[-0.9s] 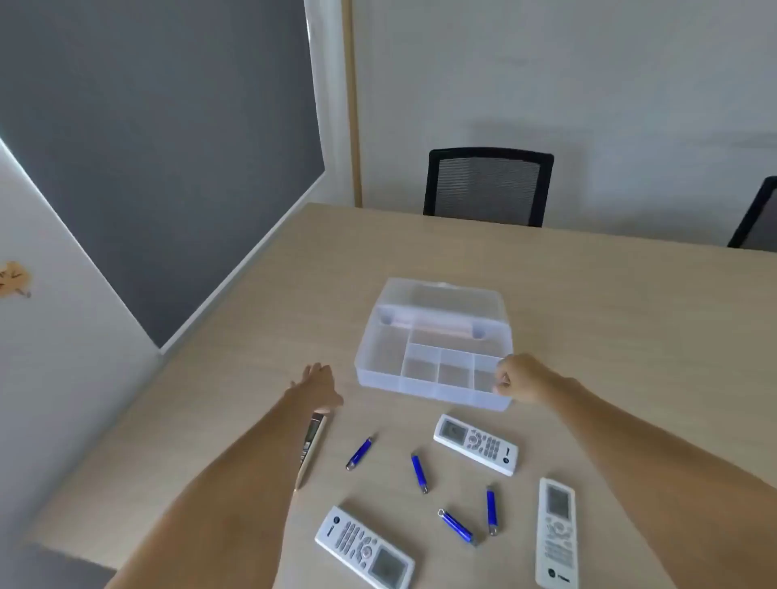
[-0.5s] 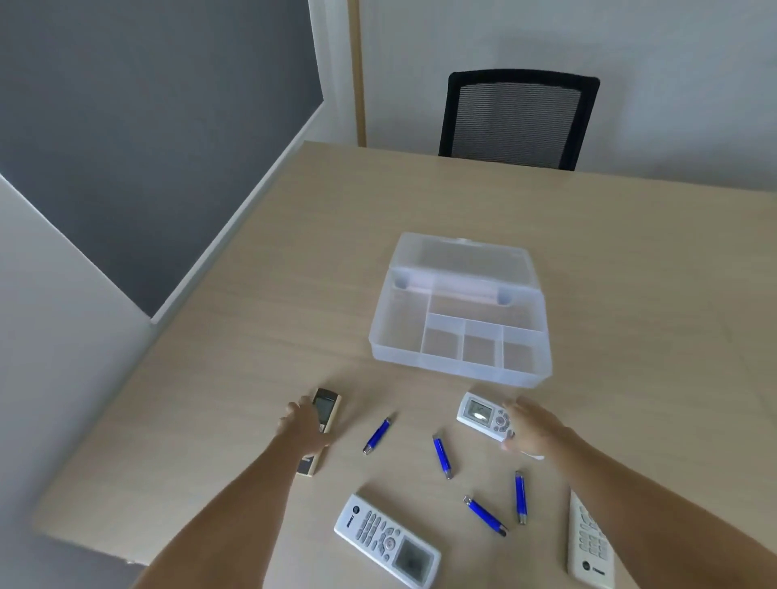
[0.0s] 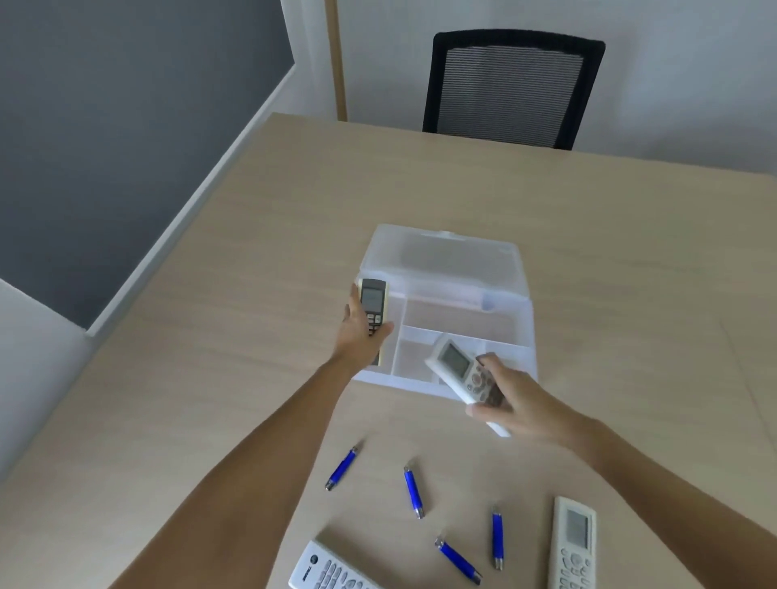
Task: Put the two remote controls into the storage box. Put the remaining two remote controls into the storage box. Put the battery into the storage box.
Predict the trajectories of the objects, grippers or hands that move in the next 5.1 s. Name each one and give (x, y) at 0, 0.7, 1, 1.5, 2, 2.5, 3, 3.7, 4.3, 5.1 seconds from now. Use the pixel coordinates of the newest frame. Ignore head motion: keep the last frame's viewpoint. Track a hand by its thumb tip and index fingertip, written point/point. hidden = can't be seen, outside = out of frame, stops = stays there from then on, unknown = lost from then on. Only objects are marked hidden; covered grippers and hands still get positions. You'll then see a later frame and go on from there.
dark-faced remote control: (373, 316) (385, 340) stops
white remote control: (470, 380) (442, 324) (442, 324) (445, 327) (445, 327) (445, 327) hidden hidden hidden hidden
white remote control: (334, 574) (334, 574) (334, 574) outside (377, 411) (382, 328) (421, 290) (441, 318) (448, 319) (448, 319)
white remote control: (574, 553) (574, 553) (574, 553) (570, 562) (578, 430) (464, 314) (447, 321) hidden hidden hidden
blue battery: (342, 468) (342, 468) (342, 468) (342, 468) (342, 468) (342, 468) (342, 468) (342, 468) (346, 460) (395, 423)
blue battery: (413, 491) (413, 491) (413, 491) (413, 491) (413, 491) (413, 491) (413, 491) (413, 491) (413, 491) (401, 422)
blue battery: (458, 560) (458, 560) (458, 560) (458, 560) (458, 560) (458, 560) (458, 560) (458, 560) (458, 560) (464, 534)
blue battery: (498, 539) (498, 539) (498, 539) (498, 539) (498, 539) (498, 539) (498, 539) (498, 539) (498, 539) (496, 429)
left hand: (390, 324)/(355, 283) (379, 333)/(370, 335) (373, 330)/(371, 324) outside/(365, 567) (409, 398)/(379, 365) (352, 309)/(345, 310) (389, 292)/(394, 295) (344, 333)/(339, 331) (357, 455)/(336, 445) (400, 427)/(398, 430)
right hand: (468, 411)/(474, 377) (445, 330)/(439, 311) (457, 315)/(439, 325) (551, 534)/(593, 516) (555, 435)/(578, 423) (457, 318)/(448, 288) (471, 267)/(444, 285) (455, 306)/(454, 320) (491, 462)/(515, 475) (474, 536)/(483, 550)

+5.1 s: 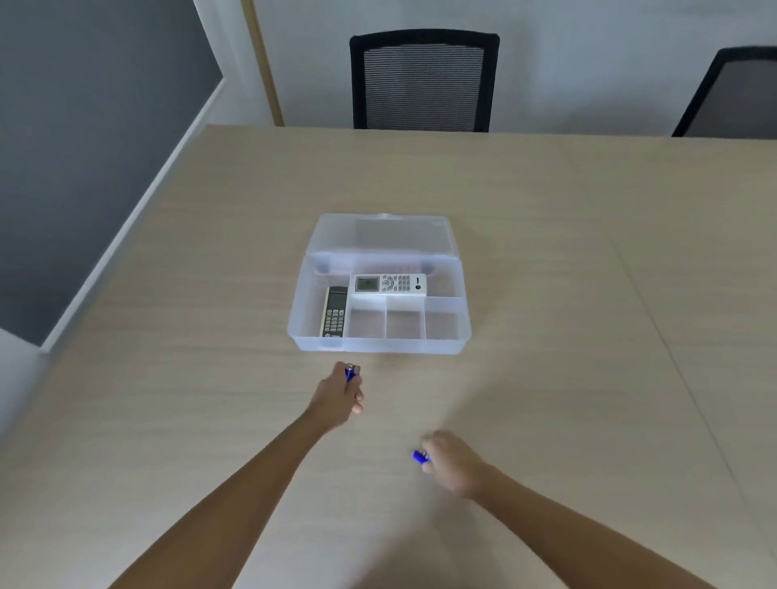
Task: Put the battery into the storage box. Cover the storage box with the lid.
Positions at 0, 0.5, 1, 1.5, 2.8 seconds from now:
blue battery: (348, 374) (354, 355) (394, 335) (430, 317) hidden
blue battery: (356, 374) (362, 360) (401, 338) (437, 318) hidden
blue battery: (420, 457) (432, 327) (439, 322) (446, 317) hidden
blue battery: (440, 368) (433, 316) (444, 316) (455, 315) hidden
clear plastic storage box lid: (382, 234) (382, 234) (382, 234) (382, 234) (382, 293)
left hand: (354, 377)/(354, 382) (363, 360)/(362, 332) (444, 321)/(453, 321) (419, 305)/(417, 293) (316, 308)/(292, 313)
right hand: (429, 457)/(437, 465) (437, 321)/(438, 320) (459, 291)/(466, 288) (447, 252)/(465, 249) (432, 324)/(441, 299)

